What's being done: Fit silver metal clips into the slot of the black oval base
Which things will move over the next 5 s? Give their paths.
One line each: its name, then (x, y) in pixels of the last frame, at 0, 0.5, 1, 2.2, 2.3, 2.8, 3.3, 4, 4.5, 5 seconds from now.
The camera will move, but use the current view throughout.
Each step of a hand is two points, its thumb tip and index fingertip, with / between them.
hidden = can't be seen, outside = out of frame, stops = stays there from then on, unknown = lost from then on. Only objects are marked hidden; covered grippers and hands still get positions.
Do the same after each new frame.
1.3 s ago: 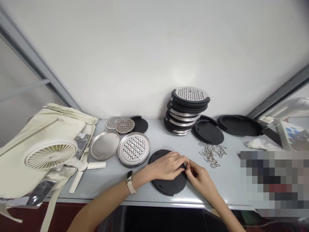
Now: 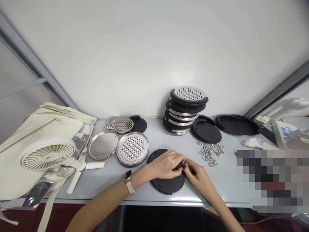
left hand: (182, 168)/(187, 163) (182, 168)/(187, 164) (182, 169)/(186, 166) (183, 174)/(187, 170) (183, 174)/(187, 171) (183, 173)/(188, 169) (182, 172)/(185, 168) (183, 173)/(184, 169) (183, 174)/(185, 168) (182, 171)/(184, 167)
right hand: (184, 165)/(187, 171) (184, 163)/(184, 170) (184, 164)/(182, 169) (184, 168)/(183, 175) (184, 168)/(182, 174) (184, 169)/(182, 173) (185, 168)/(184, 176) (185, 169)/(187, 178) (185, 170)/(189, 178) (186, 168)/(190, 177)

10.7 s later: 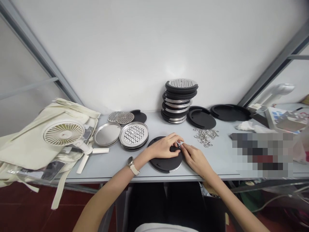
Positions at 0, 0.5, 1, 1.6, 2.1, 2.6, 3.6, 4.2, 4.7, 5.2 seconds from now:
left hand: (178, 151)/(184, 144) (179, 151)/(186, 143) (179, 152)/(186, 143) (179, 151)/(186, 143) (178, 151)/(185, 143) (178, 151)/(185, 144) (184, 151)/(189, 146) unknown
right hand: (183, 147)/(180, 151) (182, 146)/(179, 151) (182, 148)/(182, 155) (182, 149)/(183, 155) (181, 149)/(184, 158) (181, 150)/(185, 157) (182, 150)/(183, 156) stops

